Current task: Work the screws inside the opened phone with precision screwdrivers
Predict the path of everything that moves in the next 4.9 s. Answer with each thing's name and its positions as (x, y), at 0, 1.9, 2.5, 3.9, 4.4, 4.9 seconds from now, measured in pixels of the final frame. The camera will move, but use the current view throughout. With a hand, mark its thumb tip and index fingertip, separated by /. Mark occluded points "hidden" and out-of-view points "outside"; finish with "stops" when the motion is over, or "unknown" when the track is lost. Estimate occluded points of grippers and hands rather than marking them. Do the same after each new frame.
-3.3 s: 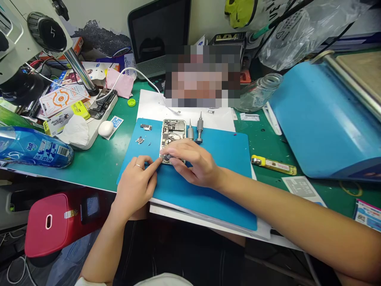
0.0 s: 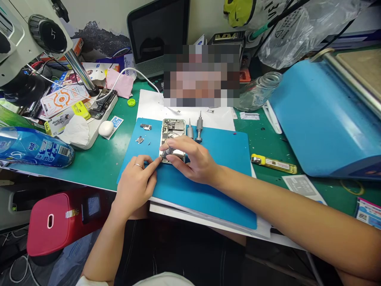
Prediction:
left hand: (153, 170)/(162, 157) (193, 257)/(220, 264) (154, 173)/(160, 160) (158, 175)/(164, 160) stops

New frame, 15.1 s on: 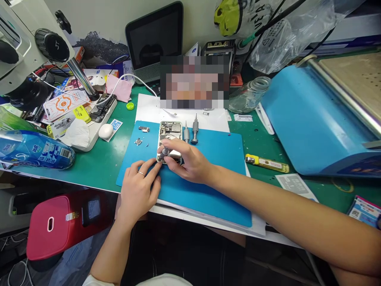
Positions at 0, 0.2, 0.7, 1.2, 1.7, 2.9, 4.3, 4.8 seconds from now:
silver-gray precision screwdriver: (164, 153) (164, 152) (165, 152) (165, 152) (165, 152) (165, 152) (166, 150) (180, 141)
right hand: (166, 159)/(162, 144) (166, 159)/(161, 143) (165, 159)/(163, 144) (166, 159)/(162, 143) (165, 159)/(163, 144) (165, 159)/(162, 143) (168, 156)/(164, 140) (175, 150)/(183, 132)

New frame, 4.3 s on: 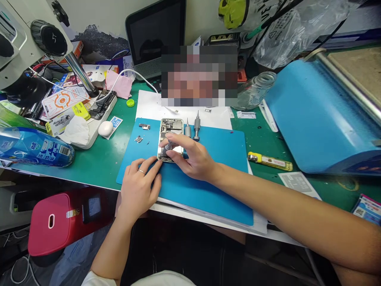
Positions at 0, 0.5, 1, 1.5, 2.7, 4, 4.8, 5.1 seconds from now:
silver-gray precision screwdriver: (167, 148) (182, 138) (200, 121) (204, 129) hidden (200, 124) stops
dark gray precision screwdriver: (197, 125) (197, 125) (197, 125) (197, 125) (195, 121) (227, 111) (223, 108) (222, 107)
right hand: (169, 154)/(166, 138) (176, 148)/(185, 128) (210, 122)/(200, 120) (210, 128)/(197, 130) (193, 136)/(188, 136) (241, 98)/(232, 97) (210, 113)/(222, 80) (207, 115)/(215, 86)

